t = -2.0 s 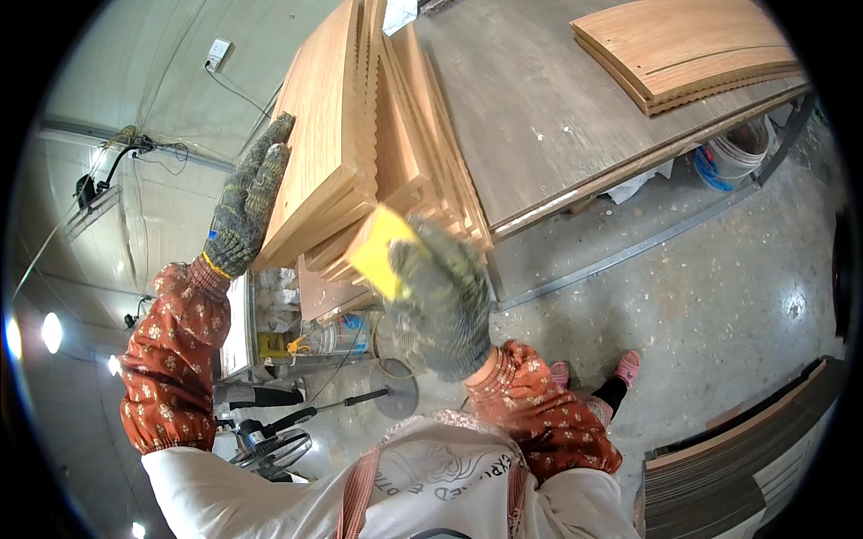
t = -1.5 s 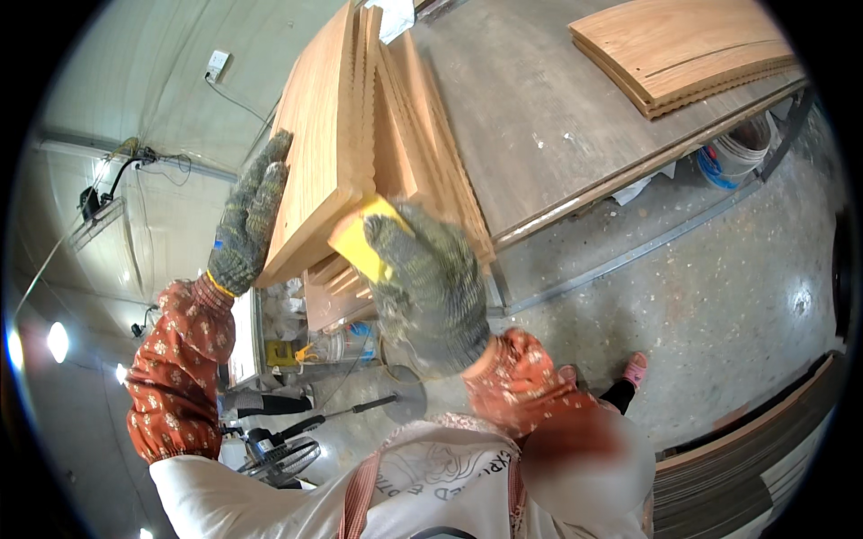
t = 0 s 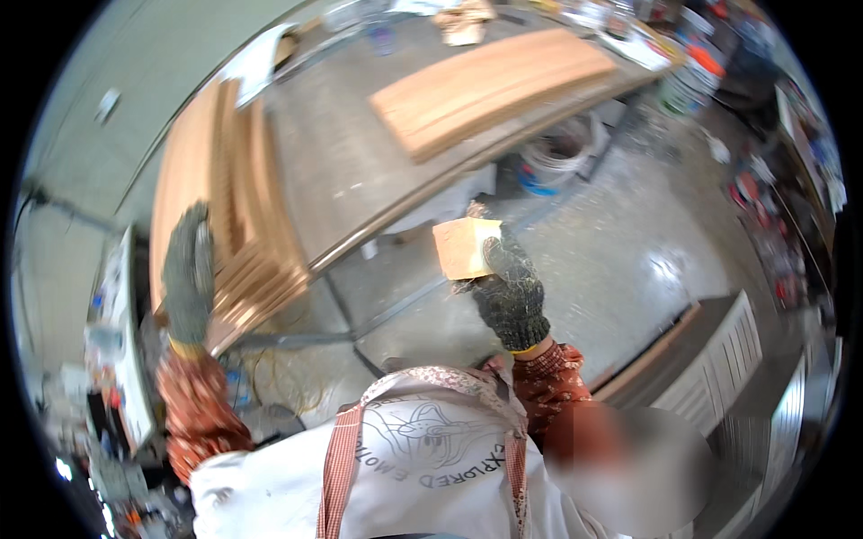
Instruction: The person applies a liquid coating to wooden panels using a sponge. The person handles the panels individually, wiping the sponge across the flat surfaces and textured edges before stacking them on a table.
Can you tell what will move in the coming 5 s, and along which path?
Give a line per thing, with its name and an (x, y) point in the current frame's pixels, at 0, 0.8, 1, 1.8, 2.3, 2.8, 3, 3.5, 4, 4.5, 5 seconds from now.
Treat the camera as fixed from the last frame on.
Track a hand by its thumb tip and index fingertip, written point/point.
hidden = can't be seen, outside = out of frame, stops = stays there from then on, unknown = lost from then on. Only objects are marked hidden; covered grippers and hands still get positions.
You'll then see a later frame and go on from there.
yellow sponge with orange-stained face: (467, 248) (646, 152) (659, 139) (614, 72) (597, 58) (574, 55) (581, 50) (575, 49) (585, 45) (593, 48) (595, 50)
clear plastic jug with blue cap and white handle: (619, 19) (619, 19) (619, 19) (619, 19) (619, 19) (598, 14) outside (583, 2) stops
flat spatula blade coated in orange paste: hidden hidden hidden hidden hidden hidden hidden (583, 24) (591, 20) (600, 15) (594, 28)
left hand: (208, 245)/(200, 216) (655, 185)/(654, 130) (657, 169)/(660, 138) (630, 80)/(602, 67) (611, 63)/(590, 55) (595, 58)/(559, 55) (601, 52)/(564, 48) (591, 49)/(558, 51) (602, 45)/(572, 46) (609, 52)/(579, 46) (611, 55)/(579, 46)
right hand: (468, 266)/(477, 228) (647, 170)/(656, 155) (685, 143)/(671, 138) (670, 150)/(663, 143) (635, 28)/(632, 16) (599, 3)/outside outside outside (596, 27)/(592, 23) (605, 11)/(601, 11) (600, 29)/(594, 26)

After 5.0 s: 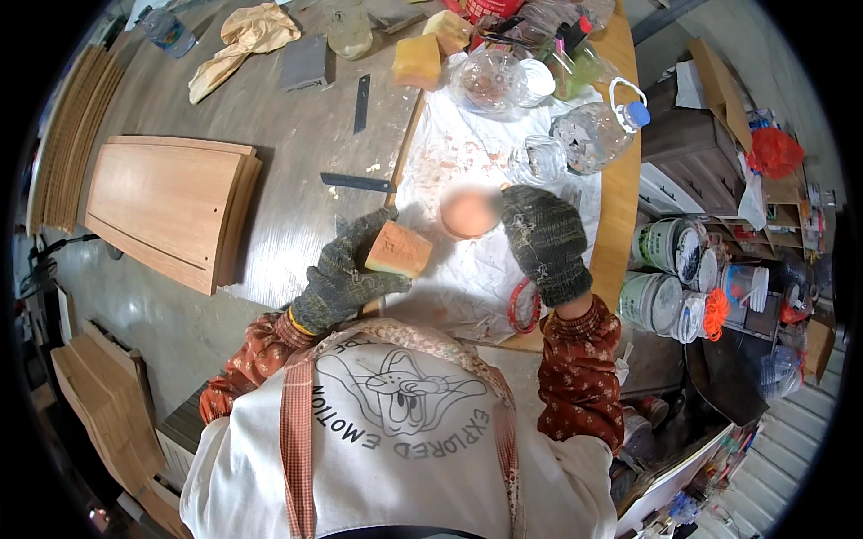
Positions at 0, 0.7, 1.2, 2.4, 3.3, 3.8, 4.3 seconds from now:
yellow sponge with orange-stained face: (399, 251) (418, 232) (418, 235) (387, 231) (377, 214) (399, 222) (407, 216)
flat spatula blade coated in orange paste: (491, 205) (501, 222) (444, 242) (428, 227) (421, 255) (453, 225) (446, 228)
left hand: (404, 290)/(389, 214) (416, 253)/(406, 191) (415, 256)/(404, 195) (393, 249)/(372, 189) (374, 235)/(353, 174) (367, 241)/(385, 199) (389, 234)/(395, 176)
right hand: (507, 216)/(506, 198) (547, 239)/(539, 225) (497, 282)/(497, 253) (454, 287)/(459, 253) (444, 302)/(452, 264) (505, 291)/(496, 255) (461, 303)/(467, 265)

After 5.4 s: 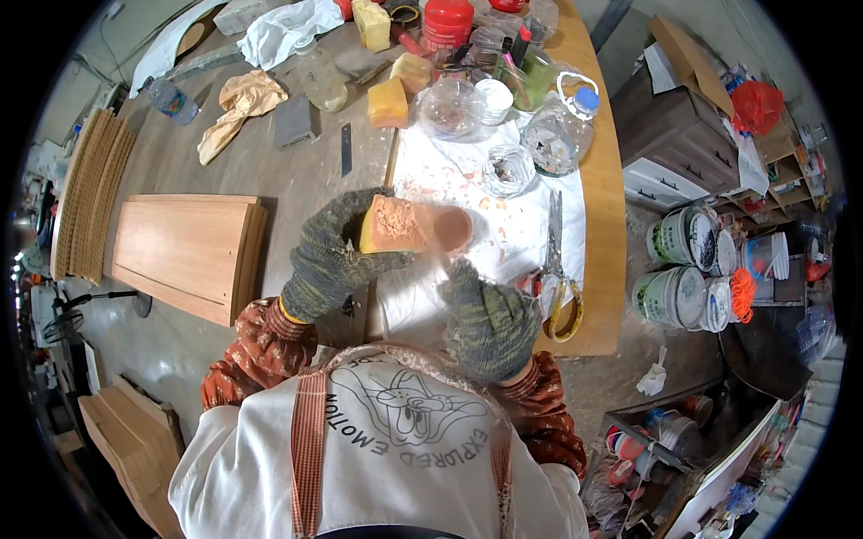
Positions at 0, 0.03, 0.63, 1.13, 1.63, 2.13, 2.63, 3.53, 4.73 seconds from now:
yellow sponge with orange-stained face: (394, 225) (394, 226) (395, 228) (381, 215) (375, 219) (375, 220) (364, 232) (392, 211) (378, 228)
flat spatula blade coated in orange paste: (434, 244) (434, 238) (396, 251) (415, 268) (425, 254) (475, 234) (464, 230) (439, 224) hidden
left hand: (401, 256)/(385, 198) (401, 256)/(386, 198) (395, 265)/(385, 207) (383, 249)/(371, 191) (379, 248)/(363, 193) (382, 249)/(362, 196) (374, 251)/(351, 206) (410, 236)/(381, 193) (386, 252)/(366, 204)
right hand: (452, 302)/(457, 262) (456, 298)/(463, 257) (431, 302)/(422, 276) (461, 305)/(457, 274) (456, 295)/(461, 269) (503, 273)/(507, 250) (483, 236)/(488, 230) (461, 269)/(466, 229) (457, 260)/(457, 249)

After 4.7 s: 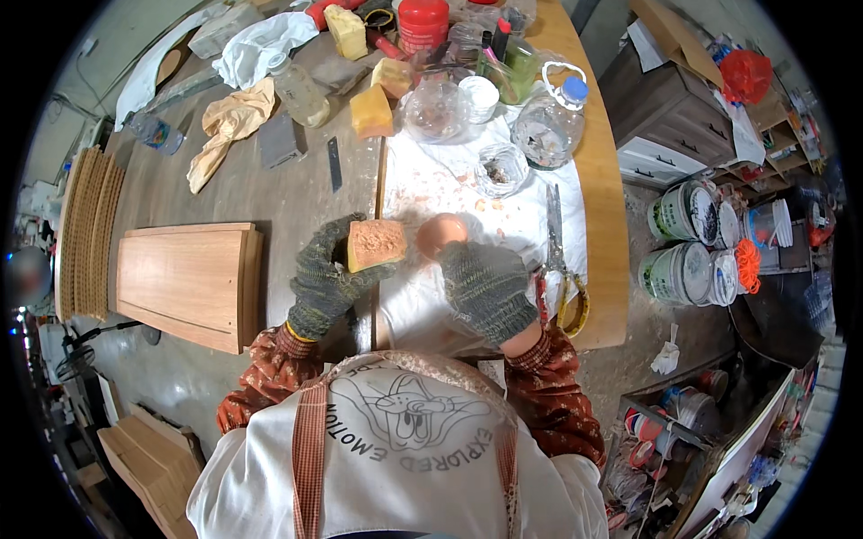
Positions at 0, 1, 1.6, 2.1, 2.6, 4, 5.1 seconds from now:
yellow sponge with orange-stained face: (376, 244) (389, 231) (373, 219) (379, 221) (374, 235) (384, 241) (397, 258)
flat spatula blade coated in orange paste: hidden (422, 256) (415, 267) (422, 262) (433, 251) (467, 234) (421, 257)
left hand: (386, 267)/(361, 221) (398, 258)/(376, 213) (386, 250)/(362, 202) (388, 244)/(359, 197) (387, 271)/(364, 211) (395, 264)/(373, 212) (402, 282)/(392, 222)
right hand: (459, 268)/(458, 256) (445, 305)/(444, 281) (441, 315)/(447, 282) (441, 317)/(444, 279) (475, 276)/(473, 247) (509, 274)/(512, 249) (455, 299)/(463, 262)

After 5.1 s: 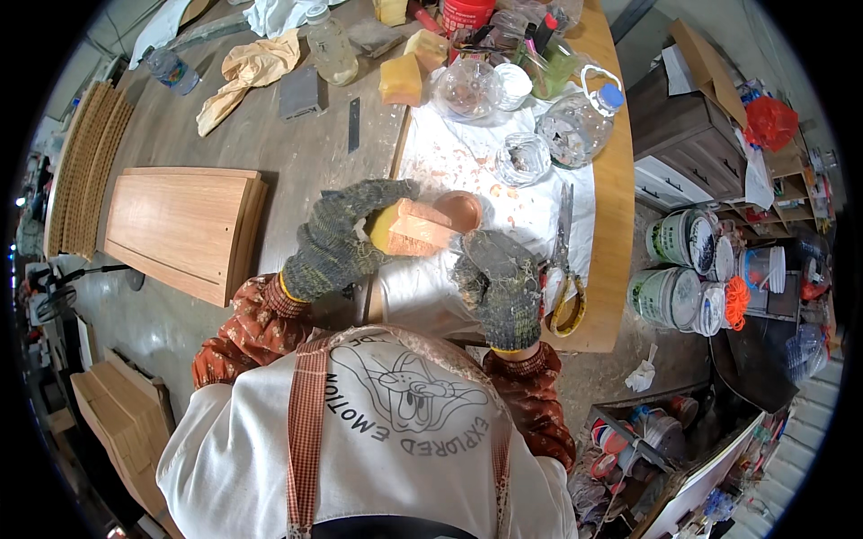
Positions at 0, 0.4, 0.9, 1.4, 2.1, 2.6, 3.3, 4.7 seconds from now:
yellow sponge with orange-stained face: (409, 228) (407, 228) (384, 200) (382, 204) (335, 182) (284, 213) (263, 258) (297, 59)
clear plastic jug with blue cap and white handle: (577, 128) (577, 128) (577, 128) (577, 128) (577, 128) (596, 121) (469, 198) hidden
flat spatula blade coated in orange paste: (429, 232) (430, 230) (413, 252) (432, 235) (539, 169) (539, 169) hidden hidden
beige stained rag: (251, 73) (251, 73) (251, 73) (251, 73) (251, 73) (251, 73) (251, 73) (266, 91)
left hand: (410, 253)/(409, 191) (410, 254)/(407, 190) (387, 234)/(368, 182) (386, 233)/(370, 181) (350, 210)/(324, 163) (300, 239)/(271, 199) (288, 277)/(247, 246) (246, 318)/(227, 313)
right hand: (458, 280)/(472, 243) (468, 276)/(478, 240) (454, 298)/(445, 270) (459, 286)/(462, 253) (586, 161)/(598, 172) (605, 93)/(621, 70) (483, 179)/(484, 130) (309, 54)/(298, 58)

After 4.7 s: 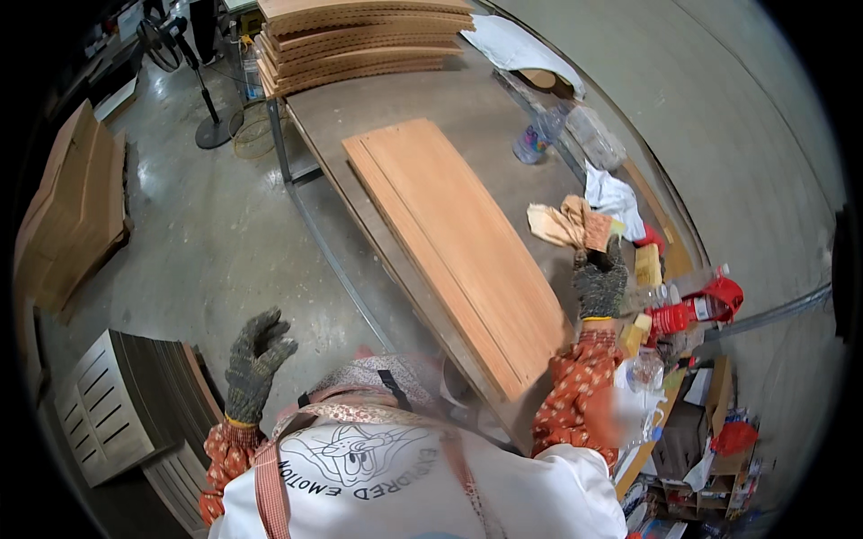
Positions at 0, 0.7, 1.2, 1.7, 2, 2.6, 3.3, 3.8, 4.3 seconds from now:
yellow sponge with orange-stained face: (601, 232) (544, 135) (474, 137) (517, 179) (517, 181) (523, 182) (357, 109) (304, 88) (302, 91)
beige stained rag: (562, 222) (491, 115) (368, 107) (388, 119) (371, 119) (336, 148) (325, 44) outside (334, 10)
left hand: (291, 348)/(277, 313) (316, 137)/(314, 115) (356, 89)/(363, 84) (368, 137)/(380, 127) (361, 121)/(371, 118) (346, 159)/(360, 151) (248, 66)/(254, 55) outside (327, 7)/outside
right hand: (614, 241)/(603, 233) (544, 143)/(538, 133) (452, 145)/(466, 138) (525, 178)/(525, 178) (526, 182)/(525, 179) (527, 180)/(530, 179) (350, 110)/(377, 106) (293, 95)/(326, 85) (289, 98)/(312, 94)

